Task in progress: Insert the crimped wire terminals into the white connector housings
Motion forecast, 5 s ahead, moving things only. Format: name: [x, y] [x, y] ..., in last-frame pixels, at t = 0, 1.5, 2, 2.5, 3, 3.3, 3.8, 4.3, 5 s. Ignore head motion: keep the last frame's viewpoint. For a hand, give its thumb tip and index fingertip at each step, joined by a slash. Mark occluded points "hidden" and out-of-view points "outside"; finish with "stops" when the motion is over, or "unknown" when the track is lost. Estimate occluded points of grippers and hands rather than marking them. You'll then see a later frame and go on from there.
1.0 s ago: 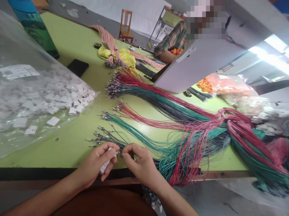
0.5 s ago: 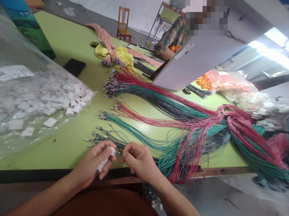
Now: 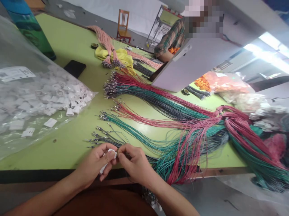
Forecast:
handful of white connector housings: [106, 163] [107, 160] [107, 160] [108, 161] [108, 161] [112, 157] [108, 153] [106, 164] [108, 163]
green crimped wire: [126, 160] [133, 163] [134, 164] [130, 167] [131, 171] [131, 174] hidden hidden hidden
red crimped wire: hidden [146, 124] [150, 124] [129, 149] [128, 153] [127, 155] hidden hidden hidden
left hand: [116, 149]/[115, 152] [115, 145]/[116, 146] [116, 146]/[117, 147] [117, 147]/[119, 146] [117, 147]/[119, 147] [122, 152]/[122, 151] [119, 152]/[115, 149] [110, 147]/[113, 154] [113, 147]/[118, 153]
right hand: [120, 154]/[118, 161] [150, 125]/[147, 127] [150, 125]/[147, 129] [128, 146]/[127, 151] [129, 150]/[128, 157] [127, 151]/[127, 159] [160, 195]/[158, 207] [141, 149]/[145, 155] [137, 156]/[136, 159]

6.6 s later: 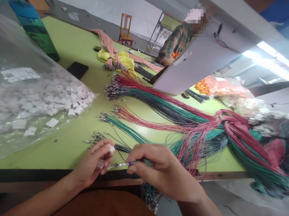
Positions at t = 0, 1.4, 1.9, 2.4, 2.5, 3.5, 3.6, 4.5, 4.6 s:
handful of white connector housings: [103, 161] [106, 159] [105, 160] [105, 161] [106, 162] [108, 159] stops
black crimped wire: [132, 163] [123, 151] [125, 163] [126, 164] [126, 164] [132, 164] [133, 164] [128, 166] [129, 166]
green crimped wire: hidden hidden [125, 148] [124, 151] [121, 152] [134, 157] [134, 157] hidden hidden
red crimped wire: hidden hidden hidden hidden hidden [148, 124] [156, 121] [129, 151] [129, 152]
left hand: [111, 144]/[111, 145] [115, 146]/[114, 148] [115, 146]/[113, 148] [116, 147]/[114, 149] [116, 147]/[115, 150] [117, 146]/[115, 148] [117, 146]/[115, 147] stops
right hand: [130, 161]/[128, 166] [122, 152]/[119, 156] [125, 146]/[124, 150] [126, 150]/[124, 155] [123, 151]/[121, 155] [151, 123]/[148, 125] [157, 121]/[154, 122] [130, 148]/[129, 154] [130, 149]/[129, 154]

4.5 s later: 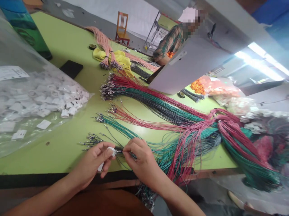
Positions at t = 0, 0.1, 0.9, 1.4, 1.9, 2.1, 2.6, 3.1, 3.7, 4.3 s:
handful of white connector housings: [104, 161] [104, 161] [108, 161] [109, 160] [105, 153] [106, 155] [112, 160] [108, 155] [108, 153] [109, 153]
red crimped wire: [125, 151] [124, 152] [121, 155] [121, 155] hidden hidden hidden hidden hidden hidden
black crimped wire: hidden hidden hidden hidden hidden [127, 153] [105, 180] [124, 150] [119, 155] [118, 155]
left hand: [114, 148]/[113, 148] [114, 148]/[113, 148] [117, 151]/[115, 154] [118, 151]/[115, 153] [108, 153]/[109, 149] [112, 155]/[113, 154] [117, 163]/[117, 153] [108, 145]/[111, 149] [112, 150]/[112, 151] [114, 149]/[114, 151]
right hand: [126, 149]/[124, 154] [126, 149]/[125, 155] [124, 152]/[122, 159] [122, 151]/[120, 157] [137, 167]/[134, 171] [129, 152]/[127, 157] [114, 176]/[116, 178] [126, 150]/[123, 153] [122, 153]/[119, 159] [122, 149]/[121, 157]

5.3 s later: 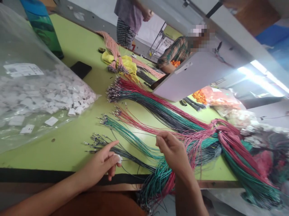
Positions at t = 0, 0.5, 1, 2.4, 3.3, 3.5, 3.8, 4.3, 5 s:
handful of white connector housings: [119, 160] [119, 159] [114, 155] [116, 157] stops
black crimped wire: [132, 174] [132, 174] [128, 172] [128, 173] [131, 172] [132, 173] [130, 173] [126, 171] hidden
green crimped wire: [156, 136] [160, 133] [127, 146] [122, 157] [135, 164] [136, 165] hidden hidden hidden
red crimped wire: hidden hidden hidden hidden [154, 127] [155, 129] [128, 152] [125, 156] [123, 155]
left hand: [120, 153]/[117, 141] [121, 152]/[114, 137] [115, 150]/[115, 152] [118, 151]/[117, 152] [118, 152]/[117, 152] [119, 152]/[119, 152] [118, 152]/[118, 152] [116, 151]/[117, 151] [118, 150]/[120, 154]
right hand: [156, 136]/[156, 141] [160, 133]/[158, 135] [126, 147]/[124, 149] [127, 152]/[124, 158] [156, 127]/[153, 128] [155, 132]/[153, 133] [128, 152]/[126, 155] [127, 155]/[127, 160] [124, 155]/[122, 159]

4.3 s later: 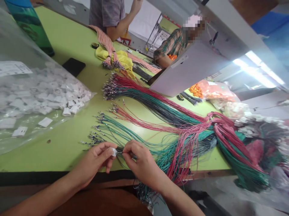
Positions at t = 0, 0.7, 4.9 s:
right hand: [126, 151]/[126, 156] [123, 151]/[120, 156] [170, 190]/[167, 185]

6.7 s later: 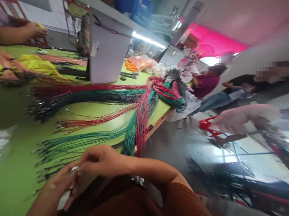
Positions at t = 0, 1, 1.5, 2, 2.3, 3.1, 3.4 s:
handful of white connector housings: [66, 192] [68, 184] [68, 185] [67, 184] [68, 182] [65, 180] [65, 181]
black crimped wire: [81, 168] [85, 163] [85, 164] [100, 161] [100, 161] [93, 163] [91, 164]
green crimped wire: hidden hidden hidden [105, 131] [111, 128] [91, 152] [90, 156]
left hand: [79, 168]/[81, 164] [81, 162]/[83, 158] [82, 162]/[82, 161] [81, 159]/[79, 150] [81, 158]/[75, 147] [76, 157]/[78, 158] [76, 158]/[79, 156]
right hand: [79, 169]/[80, 172] [87, 163]/[85, 167] [85, 162]/[86, 165] [106, 131]/[104, 134] [109, 129]/[108, 133] [93, 152]/[92, 155] [93, 154]/[92, 158]

